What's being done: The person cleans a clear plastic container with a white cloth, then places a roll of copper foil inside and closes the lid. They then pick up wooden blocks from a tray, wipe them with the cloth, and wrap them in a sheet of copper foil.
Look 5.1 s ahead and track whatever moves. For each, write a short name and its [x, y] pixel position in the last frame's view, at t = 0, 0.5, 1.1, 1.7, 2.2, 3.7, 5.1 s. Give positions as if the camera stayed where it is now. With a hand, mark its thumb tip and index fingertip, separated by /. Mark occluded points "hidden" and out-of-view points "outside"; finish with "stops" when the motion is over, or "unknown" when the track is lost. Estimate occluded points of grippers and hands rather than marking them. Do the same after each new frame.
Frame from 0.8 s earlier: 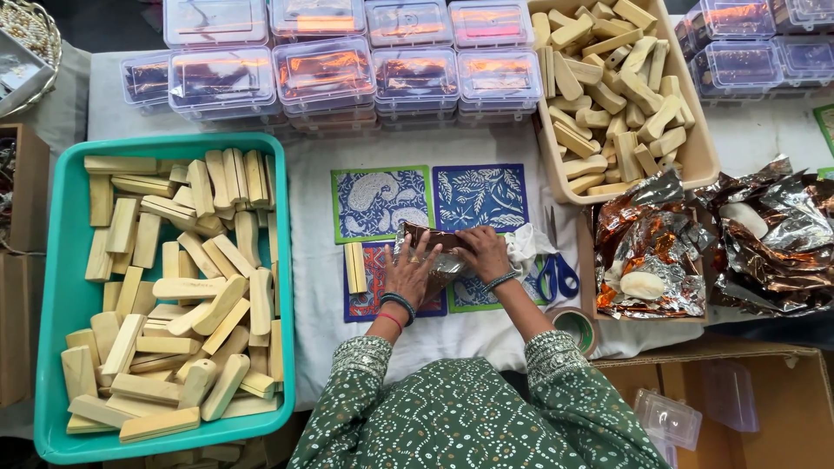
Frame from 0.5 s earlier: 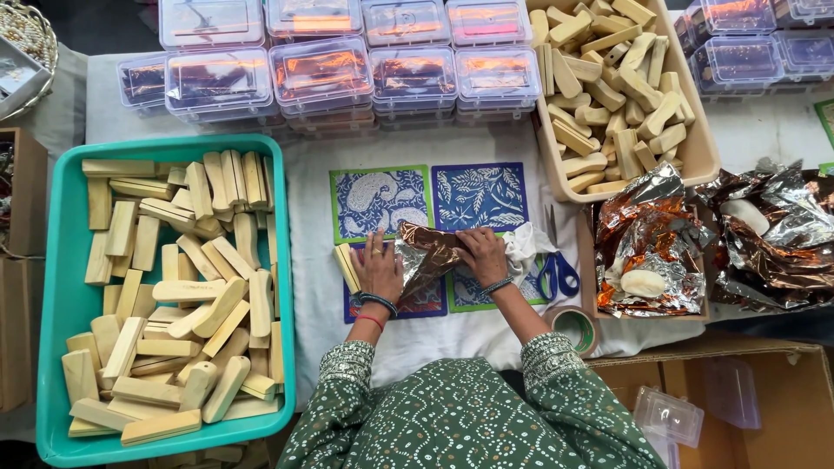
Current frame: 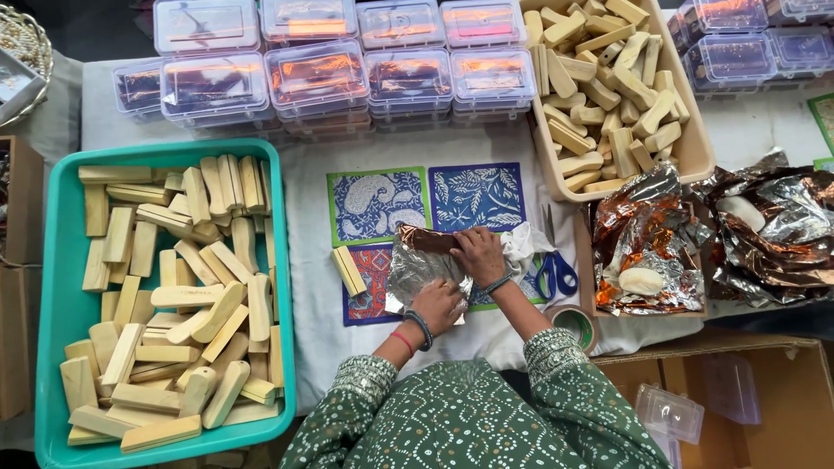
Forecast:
left hand: [464, 310]/[461, 298] [414, 245]/[419, 244] [396, 238]/[395, 224] [419, 242]/[429, 225] [417, 240]/[428, 221] [423, 244]/[427, 229] [418, 247]/[421, 240]
right hand: [451, 251]/[455, 232] [449, 250]/[454, 231] [448, 252]/[453, 232] [448, 256]/[450, 232] [466, 287]/[466, 279] [453, 244]/[452, 227] [458, 251]/[447, 236]

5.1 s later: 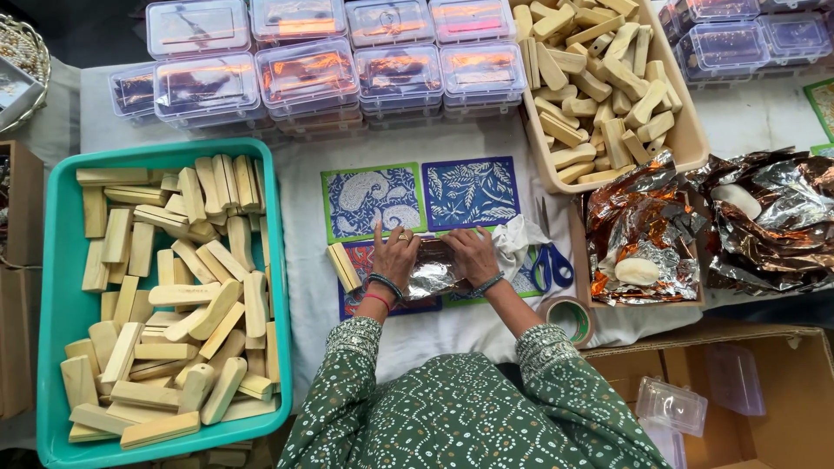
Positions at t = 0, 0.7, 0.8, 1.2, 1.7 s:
left hand: [413, 247]/[416, 239] [383, 257]/[388, 242] [384, 261]/[390, 242] [434, 306]/[424, 301] [389, 259]/[384, 264]
right hand: [453, 249]/[441, 234] [442, 262]/[442, 249] stops

